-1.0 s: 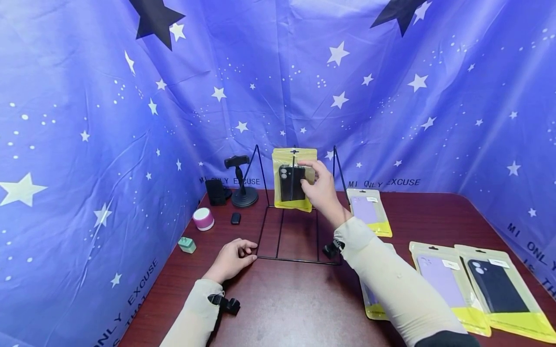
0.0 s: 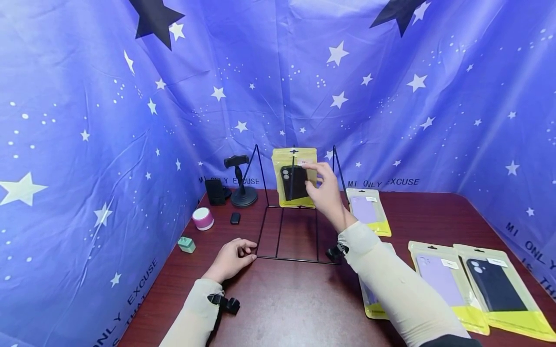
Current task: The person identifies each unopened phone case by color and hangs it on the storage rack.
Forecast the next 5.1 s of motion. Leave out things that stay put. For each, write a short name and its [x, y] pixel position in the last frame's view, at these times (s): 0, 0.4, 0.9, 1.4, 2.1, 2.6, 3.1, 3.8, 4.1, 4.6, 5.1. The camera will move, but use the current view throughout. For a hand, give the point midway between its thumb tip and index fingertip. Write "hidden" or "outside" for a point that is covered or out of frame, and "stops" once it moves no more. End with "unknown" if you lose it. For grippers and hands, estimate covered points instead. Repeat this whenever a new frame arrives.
right hand: [309, 174] [322, 179] [347, 184] [366, 187] [391, 187] [393, 193] [387, 202] [384, 212] [381, 209] [379, 212] [381, 215]

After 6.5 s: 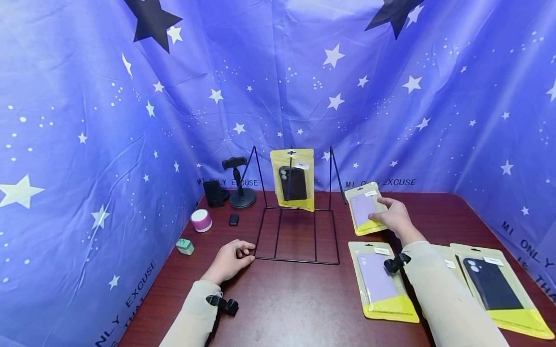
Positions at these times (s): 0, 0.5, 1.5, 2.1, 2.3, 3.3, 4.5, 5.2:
purple phone case in yellow pouch: [367, 208] [368, 201] [387, 184] [398, 179] [400, 178] [413, 188] [372, 220] [350, 232]
right hand: [379, 208] [381, 202] [389, 188] [403, 180] [406, 177] [428, 178] [383, 208] [357, 222]

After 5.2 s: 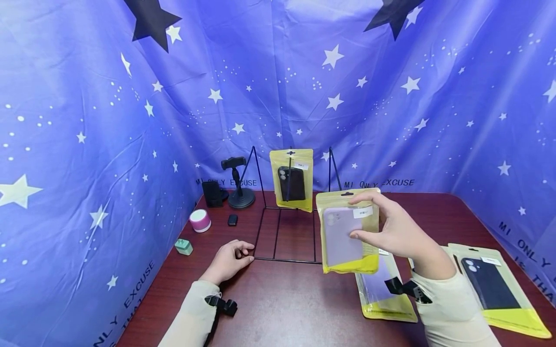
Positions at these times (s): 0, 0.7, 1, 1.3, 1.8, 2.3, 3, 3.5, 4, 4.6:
purple phone case in yellow pouch: [349, 231] [347, 237] [347, 232] [345, 227] [342, 223] [339, 219] [339, 202] [338, 193] [335, 185] [334, 179]
right hand: [356, 222] [357, 226] [358, 221] [355, 216] [355, 211] [351, 205] [352, 191] [351, 181] [348, 171] [346, 165]

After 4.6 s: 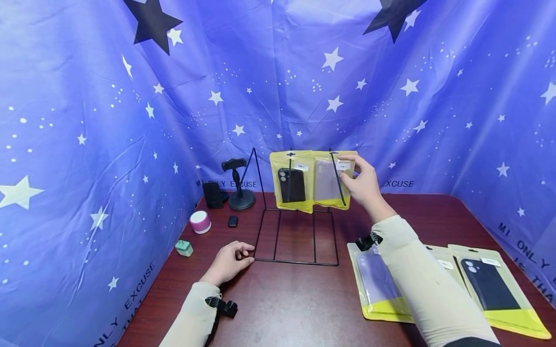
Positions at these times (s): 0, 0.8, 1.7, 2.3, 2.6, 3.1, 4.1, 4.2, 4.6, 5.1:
right hand: [346, 166] [345, 165] [345, 167] [353, 170] [359, 173] [374, 192] [440, 219] [447, 220] [472, 229] [484, 241]

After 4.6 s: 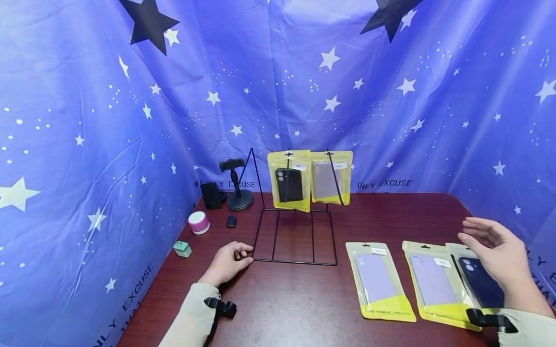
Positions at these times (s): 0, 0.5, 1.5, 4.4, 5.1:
black phone case in yellow pouch: [485, 284] [485, 284] [485, 284] [501, 279] [515, 252]
right hand: [469, 228] [480, 239] [488, 254] [505, 243] [529, 214]

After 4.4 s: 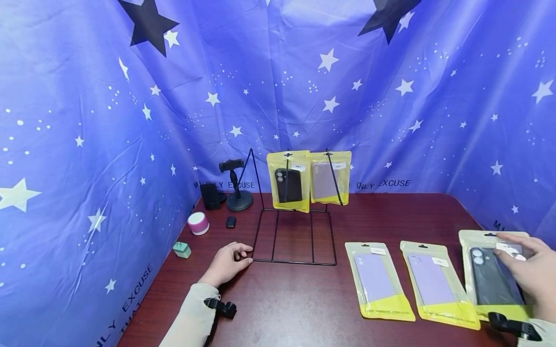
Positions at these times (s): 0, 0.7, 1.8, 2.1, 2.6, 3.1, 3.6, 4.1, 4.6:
black phone case in yellow pouch: [498, 277] [511, 248] [441, 212] [421, 208] [400, 212] [389, 217] [374, 225] [353, 232] [331, 240]
right hand: [502, 242] [525, 213] [457, 185] [436, 183] [415, 190] [405, 195] [391, 204] [368, 213] [344, 221]

